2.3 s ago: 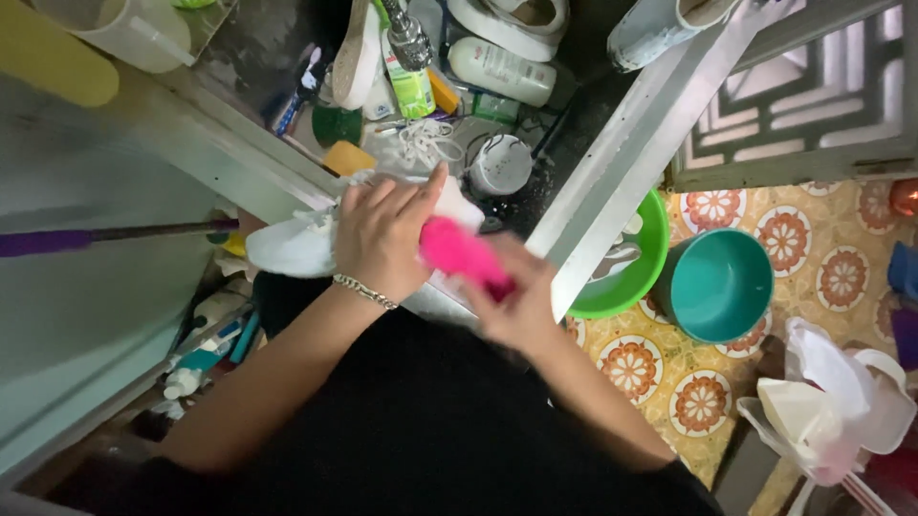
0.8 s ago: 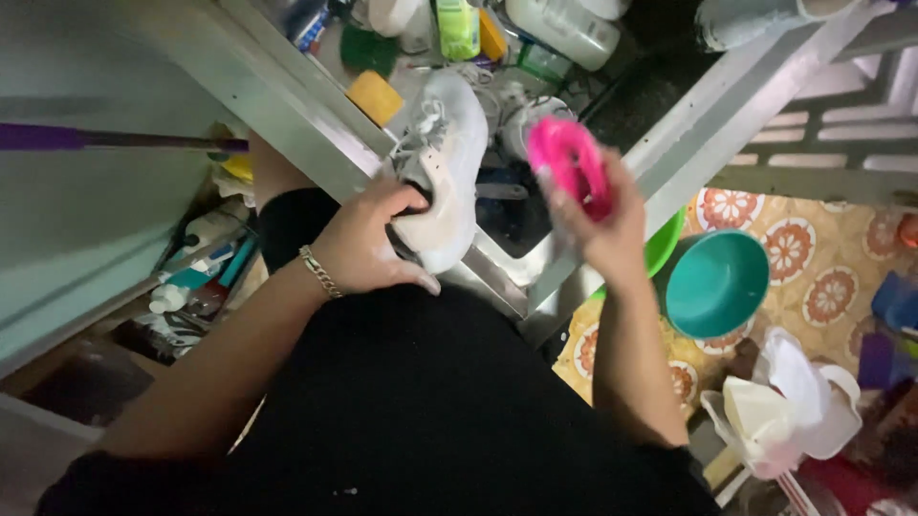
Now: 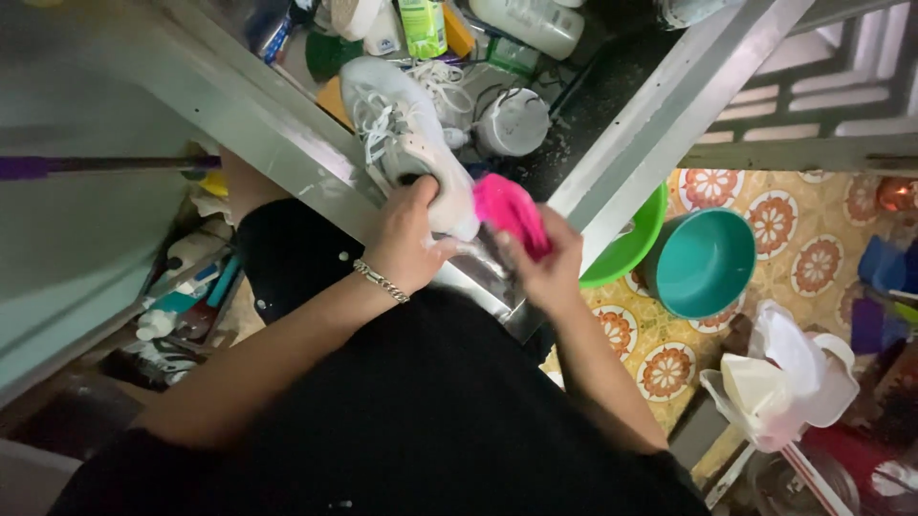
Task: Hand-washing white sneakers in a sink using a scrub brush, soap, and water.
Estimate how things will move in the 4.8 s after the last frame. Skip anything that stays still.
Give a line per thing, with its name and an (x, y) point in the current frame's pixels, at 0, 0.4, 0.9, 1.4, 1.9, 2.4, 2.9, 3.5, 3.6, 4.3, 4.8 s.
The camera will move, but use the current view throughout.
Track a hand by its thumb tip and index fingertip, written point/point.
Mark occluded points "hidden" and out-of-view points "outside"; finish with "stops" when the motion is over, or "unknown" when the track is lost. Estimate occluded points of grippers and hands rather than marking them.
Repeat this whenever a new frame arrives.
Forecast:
white lace-up sneaker: (407, 143) (403, 138) (404, 142) (401, 169) (400, 175) (407, 172) stops
pink scrub brush: (512, 216) (478, 254) (452, 224) (449, 194) (454, 200) (447, 227) (427, 240) (441, 220) (460, 186) (414, 243) (446, 215)
left hand: (455, 246)/(439, 197) (442, 236)/(426, 193) (395, 229)/(385, 193) (369, 189)/(372, 207) (365, 192)/(366, 197) (375, 188)/(373, 188) (383, 179)/(373, 176) (381, 180)/(378, 185) stops
right hand: (489, 243)/(506, 234) (470, 268)/(486, 259) (440, 254)/(452, 234) (420, 230)/(431, 215) (432, 230)/(449, 216) (440, 244)/(444, 221) (427, 253)/(430, 229) (434, 244)/(433, 212) (441, 230)/(440, 204) (417, 256)/(418, 232) (433, 246)/(437, 225)

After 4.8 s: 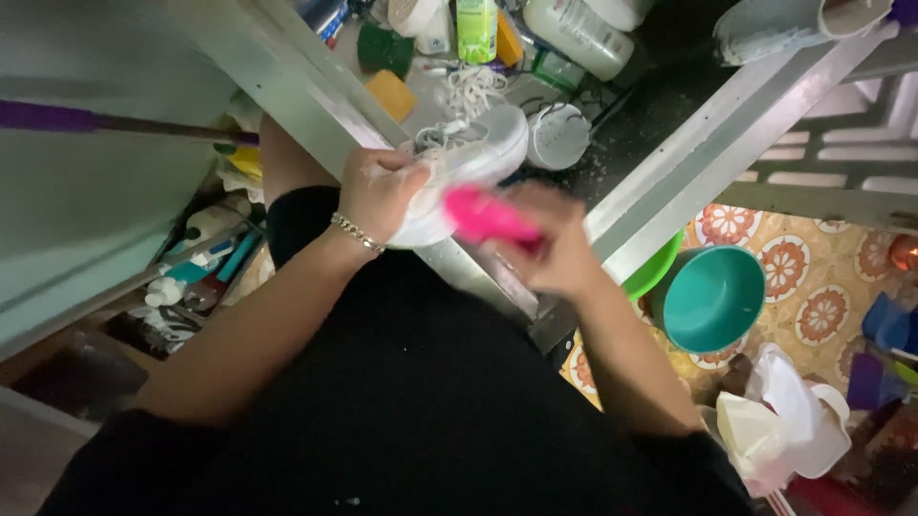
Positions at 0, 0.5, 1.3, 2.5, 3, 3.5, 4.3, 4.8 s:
white lace-up sneaker: (452, 171) (455, 162) (441, 164) (404, 171) (420, 196) (432, 208) (432, 203) (423, 205)
pink scrub brush: (492, 218) (512, 209) (528, 220) (545, 122) (544, 159) (489, 223) (538, 179) (530, 173)
left hand: (422, 174)/(419, 179) (420, 182)/(420, 199) (403, 191)/(402, 225) (392, 264)/(355, 152) (390, 250)/(382, 162) (417, 271)/(407, 193) (405, 272)/(396, 194) (402, 272)/(386, 195)
right hand: (475, 247)/(482, 226) (491, 237)/(504, 223) (508, 244)/(523, 244) (527, 148)/(545, 135) (515, 174)/(545, 147) (479, 235)/(499, 210) (507, 204)/(528, 187) (504, 202)/(517, 196)

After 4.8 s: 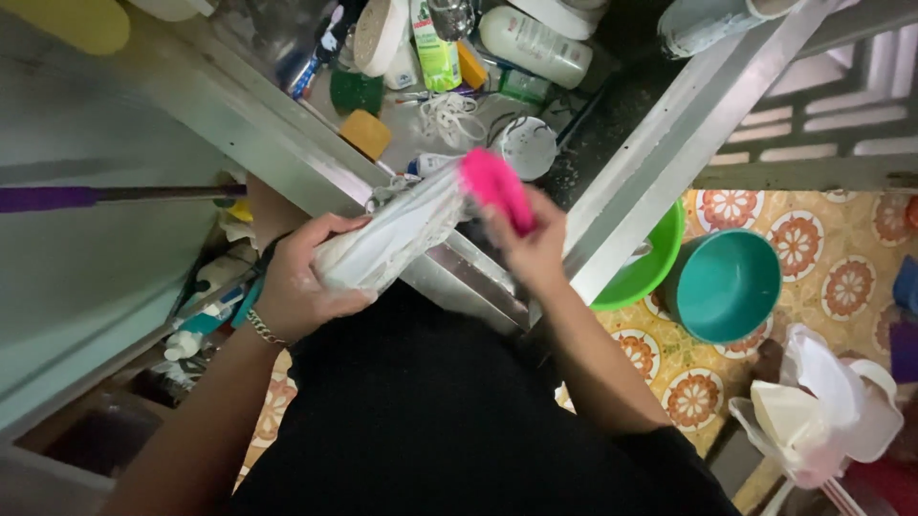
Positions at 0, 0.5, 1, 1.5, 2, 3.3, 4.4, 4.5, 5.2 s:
white lace-up sneaker: (394, 232) (397, 230) (401, 229) (407, 235) (409, 231) (434, 184) (419, 166) (422, 158) (418, 149)
pink scrub brush: (496, 189) (464, 226) (496, 189) (504, 196) (467, 240) (479, 243) (506, 251) (501, 253) (505, 233)
left hand: (380, 299)/(359, 227) (383, 300)/(358, 232) (387, 298)/(361, 232) (400, 297)/(374, 230) (404, 297)/(374, 234) (437, 283)/(438, 191) (465, 259)/(460, 194) (468, 254)/(456, 188) (447, 232)/(440, 157)
right hand: (476, 219)/(487, 213) (454, 232)/(472, 217) (464, 220)/(479, 212) (488, 219)/(497, 212) (462, 250)/(472, 237) (464, 277)/(475, 260) (488, 272)/(503, 264) (493, 267)/(508, 262) (489, 254)/(508, 257)

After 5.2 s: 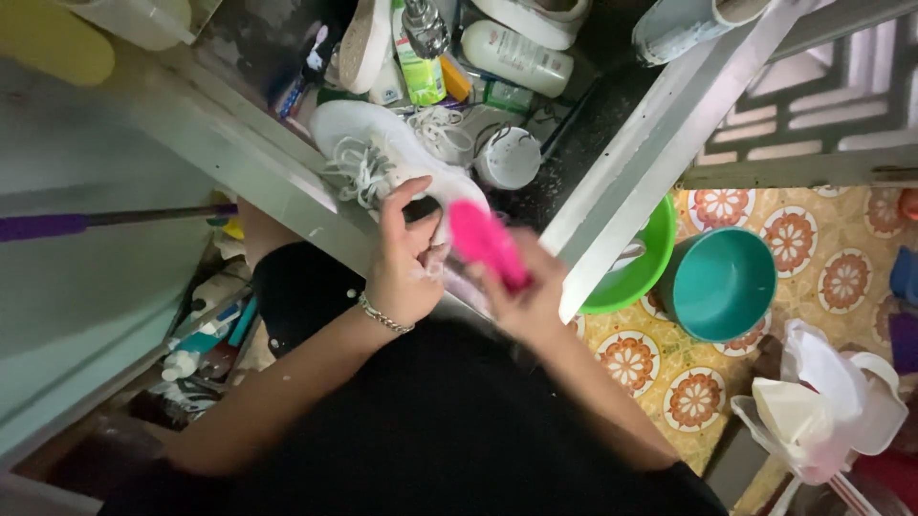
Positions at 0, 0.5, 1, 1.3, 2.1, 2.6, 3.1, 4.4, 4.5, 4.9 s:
white lace-up sneaker: (394, 166) (400, 161) (420, 169) (386, 171) (433, 162) (451, 169) (457, 170) (448, 193) (450, 183) (458, 187)
pink scrub brush: (486, 244) (494, 230) (514, 213) (508, 168) (496, 197) (469, 229) (467, 231) (518, 196) (483, 214) (477, 243)
left hand: (428, 245)/(416, 173) (424, 235)/(414, 167) (389, 206)/(363, 203) (374, 198)/(331, 210) (411, 184)/(408, 149) (422, 193)/(418, 156) (423, 189)/(416, 159) (422, 200)/(422, 165) (424, 196)/(423, 163) (414, 194)/(422, 166)
right hand: (471, 265)/(491, 267) (468, 259)/(483, 249) (499, 231)/(521, 227) (503, 178)/(525, 164) (485, 219)/(513, 195) (465, 244)/(485, 230) (459, 251)/(476, 221) (487, 229)/(502, 212) (464, 245)/(482, 223) (464, 262)/(476, 230)

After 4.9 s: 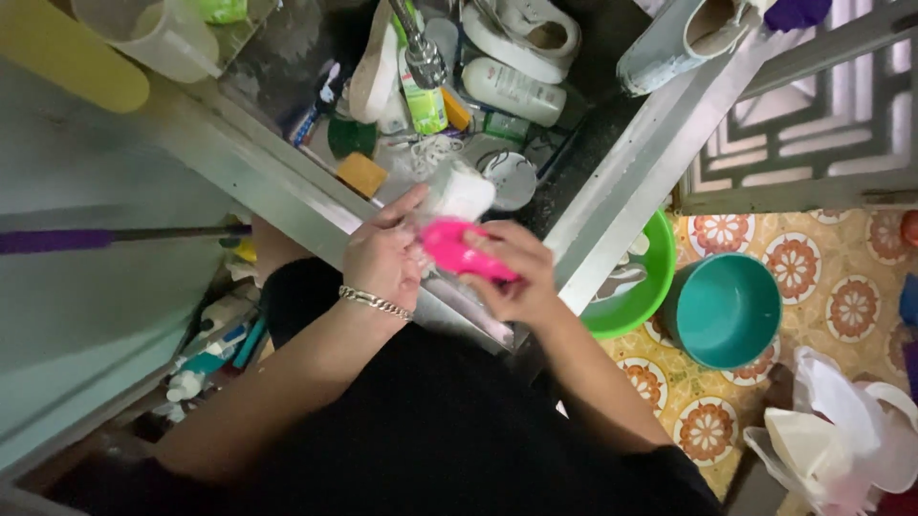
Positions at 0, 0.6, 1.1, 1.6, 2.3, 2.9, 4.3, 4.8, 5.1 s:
white lace-up sneaker: (452, 201) (391, 179) (395, 197) (392, 210) (394, 232) (388, 199) (400, 149) (370, 157) (380, 117)
pink scrub brush: (468, 251) (440, 205) stops
spray bottle with green trigger: (422, 89) (422, 89) (422, 89) (422, 89) (418, 87) (469, 124) (526, 241) (528, 245) (493, 287)
left hand: (411, 207)/(419, 182) (392, 277)/(392, 266) (345, 227)/(334, 207) (379, 238)/(377, 230) (375, 265)/(378, 239) (348, 192)/(361, 216) (330, 197)/(360, 146) (397, 221)/(347, 201) (371, 210)/(356, 195)
right hand: (458, 271)/(468, 241) (459, 152)/(446, 162) (502, 153)/(461, 128) (485, 158)/(456, 148) (401, 68)/(419, 55) (467, 102)/(507, 104) (499, 209)/(521, 203) (491, 214)/(518, 201) (439, 278)/(476, 240)

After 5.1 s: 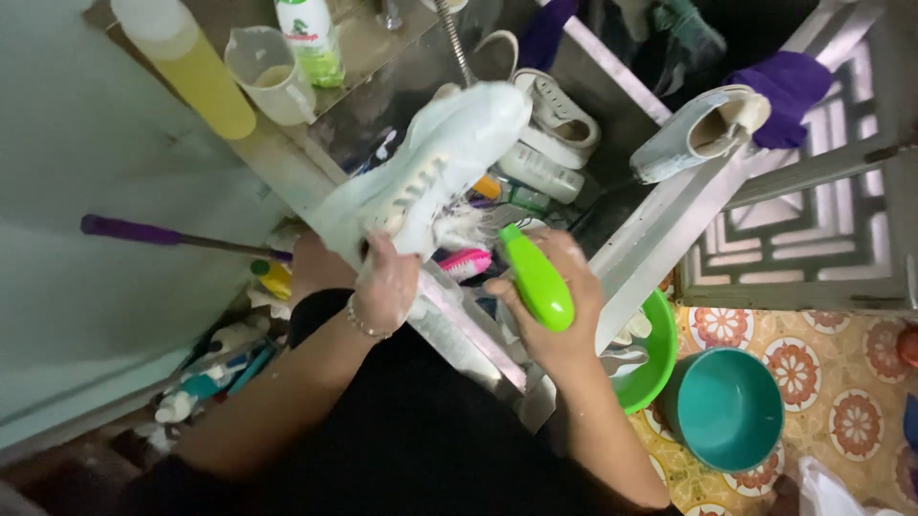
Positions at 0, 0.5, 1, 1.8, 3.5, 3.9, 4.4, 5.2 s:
white lace-up sneaker: (426, 172) (449, 143) (444, 139) (405, 111) (406, 174) (391, 198) (402, 205) (418, 219)
spray bottle with green trigger: (528, 291) (492, 308) (508, 299) (497, 315) (531, 231) (455, 173) (386, 178) (386, 178)
small white-handled brush: (480, 285) (480, 285) (480, 285) (480, 285) (480, 285) (480, 285) (462, 295) (531, 208)
left hand: (403, 249)/(394, 234) (337, 221)/(395, 182) (316, 212)/(398, 162) (244, 155)/(361, 127) (393, 213)/(383, 220) (355, 207)/(374, 192) (351, 202)/(384, 199) (361, 200)/(411, 201)
right hand: (483, 280)/(516, 255) (445, 316)/(480, 286) (473, 298)/(497, 268) (449, 308)/(478, 289) (537, 198)/(552, 201) (462, 187)/(474, 172) (475, 300)/(481, 300) (539, 233)/(540, 222)

